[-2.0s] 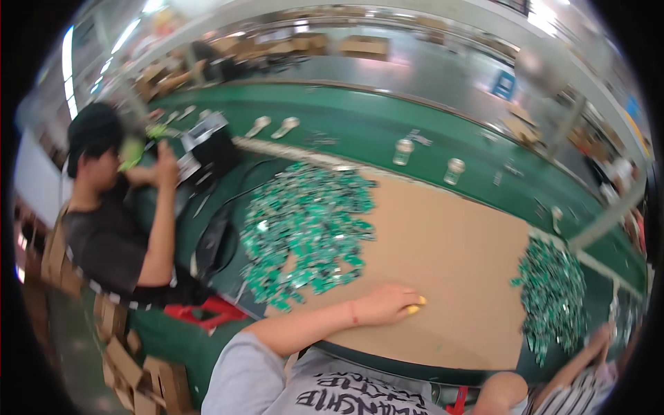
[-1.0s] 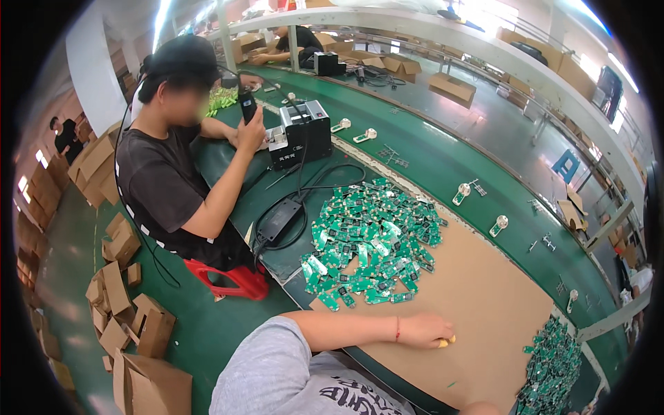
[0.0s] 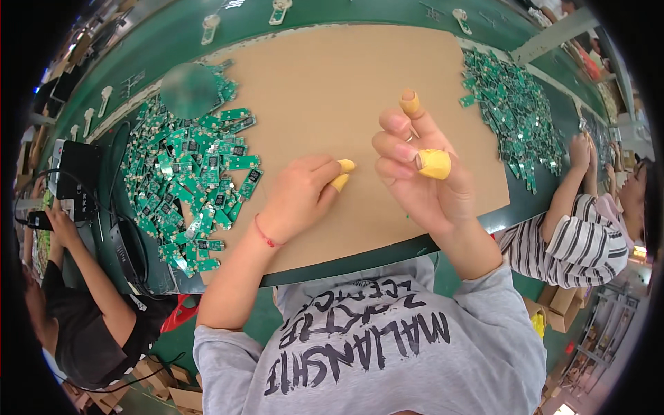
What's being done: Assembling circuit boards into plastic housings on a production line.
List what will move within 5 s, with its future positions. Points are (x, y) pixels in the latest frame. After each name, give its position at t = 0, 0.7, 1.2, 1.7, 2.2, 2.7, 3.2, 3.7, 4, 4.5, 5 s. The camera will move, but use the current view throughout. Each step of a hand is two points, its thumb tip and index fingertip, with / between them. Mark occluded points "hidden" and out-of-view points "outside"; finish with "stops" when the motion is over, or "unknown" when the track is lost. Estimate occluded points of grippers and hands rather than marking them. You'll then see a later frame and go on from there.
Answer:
left hand: (338, 183)/(339, 175) (332, 184)/(334, 174) (319, 183)/(317, 178) stops
right hand: (435, 155)/(399, 90) (355, 144)/(347, 106) (324, 161)/(317, 155) (324, 162)/(316, 156) (321, 165)/(319, 158) (321, 166)/(318, 158) (326, 162)/(318, 155) stops

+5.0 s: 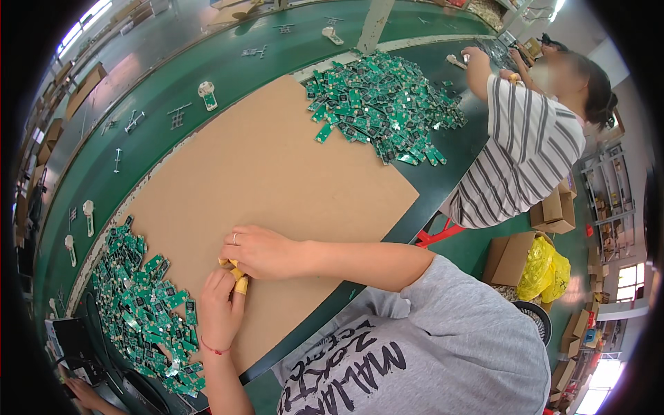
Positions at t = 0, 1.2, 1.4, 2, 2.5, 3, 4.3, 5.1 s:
white plastic fan housing: hidden hidden hidden hidden (308, 187) (286, 270) (244, 307) (254, 310)
left hand: (241, 285)/(238, 282) (242, 284)/(238, 281) (242, 284)/(238, 281) (244, 288)/(241, 280) (248, 280)/(245, 274) (249, 275)/(247, 264) (230, 307)/(239, 284) (251, 299)/(255, 273)
right hand: (238, 263)/(229, 261) (239, 262)/(230, 263) (238, 262)/(229, 261) (242, 265)/(231, 261) (309, 261)/(282, 256) (298, 259)/(287, 246) (258, 307)/(247, 290) (273, 299)/(261, 296)

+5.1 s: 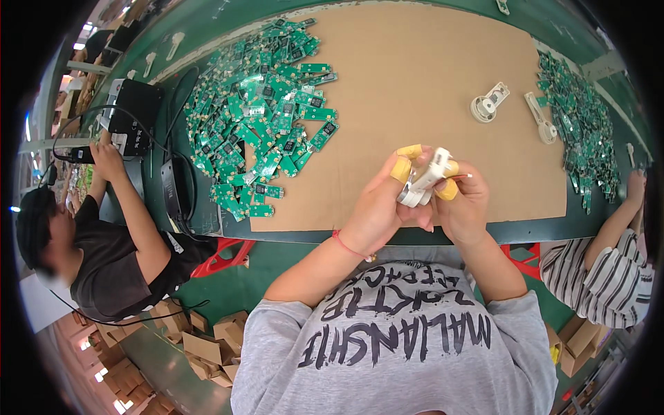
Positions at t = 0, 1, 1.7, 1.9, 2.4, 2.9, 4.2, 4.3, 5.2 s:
white plastic fan housing: (425, 178) (444, 222) (452, 225) (451, 224) (447, 220) (434, 212) (425, 163) (428, 165) (419, 150)
green circuit board: hidden (425, 162) (437, 169) (438, 168) (434, 173) (438, 160) (447, 175) (444, 176) (426, 173)
left hand: (406, 169)/(425, 151) (417, 172)/(423, 154) (423, 175)/(429, 160) (421, 178)/(424, 168) (410, 177)/(422, 171) (416, 174)/(424, 154) (425, 167)/(414, 117) (426, 171)/(420, 121) (412, 148)/(402, 105)
right hand: (443, 184)/(433, 172) (443, 193)/(442, 182) (450, 179)/(440, 194) (451, 180)/(438, 191) (446, 178)/(436, 192) (444, 188)/(447, 179) (450, 176)/(453, 143) (450, 175)/(453, 141) (437, 178)/(442, 150)

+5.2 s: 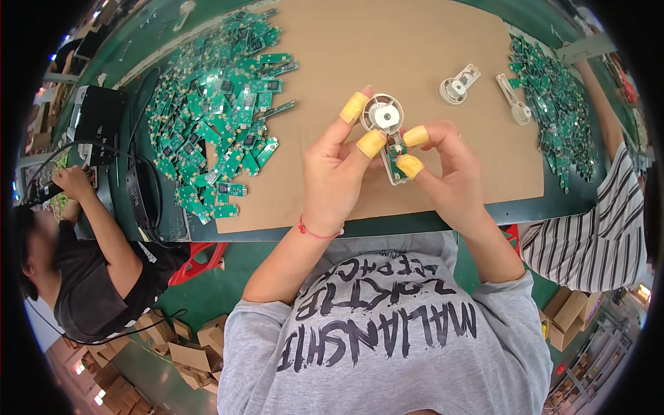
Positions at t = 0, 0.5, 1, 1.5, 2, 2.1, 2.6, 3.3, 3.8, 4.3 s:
white plastic fan housing: (387, 135) (380, 123) outside hidden hidden hidden hidden hidden hidden hidden
white plastic fan housing: (459, 85) (459, 85) (459, 85) (426, 125) (412, 166) (411, 168) (398, 173) (407, 188) (401, 192) (409, 198)
green circuit board: (395, 159) (385, 142) hidden hidden hidden hidden hidden hidden hidden hidden
green circuit board: (278, 109) (278, 109) (278, 109) (278, 109) (283, 106) (284, 106) (361, 125) (383, 143) (379, 152) (400, 155)
left hand: (380, 134)/(367, 89) (391, 133)/(358, 77) (393, 147)/(370, 95) (390, 161)/(398, 130) (307, 128)/(309, 103) (282, 114)/(284, 95) (360, 131)/(347, 97) (387, 153)/(377, 137) (389, 158)/(394, 132) (403, 168)/(416, 126)
right hand: (408, 164)/(412, 133) (393, 145)/(388, 146) outside (440, 140)/(436, 119) (423, 159)/(424, 154) (422, 157)/(421, 150) (415, 151)/(404, 139) (426, 151)/(416, 155) (411, 162)/(404, 162) (414, 162)/(405, 166)

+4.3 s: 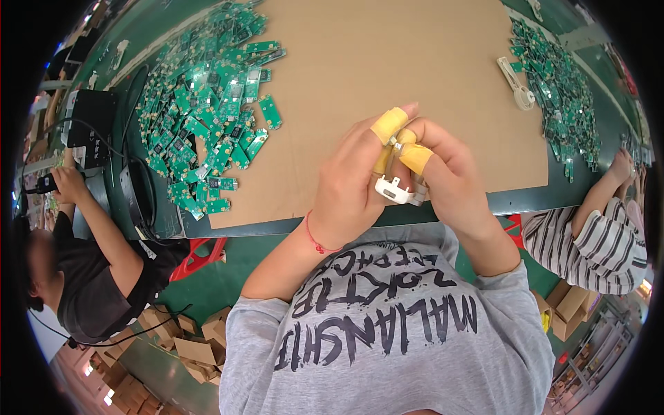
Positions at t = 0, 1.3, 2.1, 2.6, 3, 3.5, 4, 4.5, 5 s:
white plastic fan housing: (400, 191) (395, 211) (382, 142) (375, 138) (373, 123) outside outside outside hidden
white plastic fan housing: (516, 84) (516, 84) (516, 84) (516, 84) (516, 84) (484, 96) (445, 111) (401, 131) (408, 152)
green circuit board: (392, 143) (379, 150) (397, 163) (390, 161) (382, 159) hidden hidden hidden hidden
left hand: (398, 157)/(410, 111) (394, 165)/(405, 145) (386, 138)/(359, 81) (373, 130)/(353, 78) (378, 127)/(343, 73) (383, 130)/(352, 80) (379, 139)/(362, 89) (381, 158)/(399, 128) (368, 155)/(376, 144)
right hand: (408, 151)/(398, 154) (395, 170)/(400, 164) (407, 159)/(403, 133) (401, 159)/(398, 132) (386, 148)/(382, 141) outside (492, 56)/(494, 38) (426, 154)/(422, 134) (412, 159)/(405, 137)

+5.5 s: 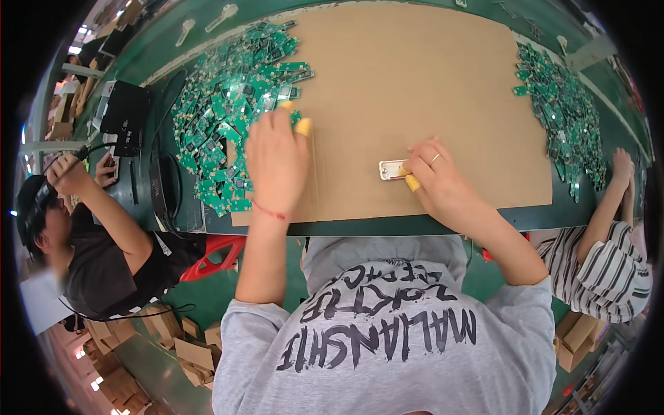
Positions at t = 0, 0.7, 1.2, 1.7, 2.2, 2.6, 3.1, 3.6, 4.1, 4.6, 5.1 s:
white plastic fan housing: (399, 169) (425, 193) (431, 213) (427, 222) (425, 215) (421, 210) (414, 196) (417, 184) (401, 146) (399, 149) (397, 143)
green circuit board: (295, 118) (394, 145) (416, 156) (413, 160) (414, 157) (409, 158) (413, 145) (413, 151) (415, 170) (410, 170) (405, 166)
left hand: (307, 133)/(296, 117) (385, 152)/(397, 138) (401, 161)/(411, 147) (400, 167)/(413, 148) (397, 166)/(406, 154) (393, 167)/(400, 157) (404, 167)/(406, 140) (410, 179)/(413, 138) (404, 148)/(384, 96) (403, 149)/(384, 100) (394, 141)/(384, 98)
right hand: (417, 180)/(410, 169) (425, 165)/(420, 154) (426, 165)/(418, 168) (427, 170)/(414, 169) (425, 169)/(413, 168) (418, 165)/(406, 165) (417, 172)/(425, 164) (416, 168)/(420, 157) (420, 167)/(418, 137) (417, 172)/(421, 148) (414, 166)/(419, 144)

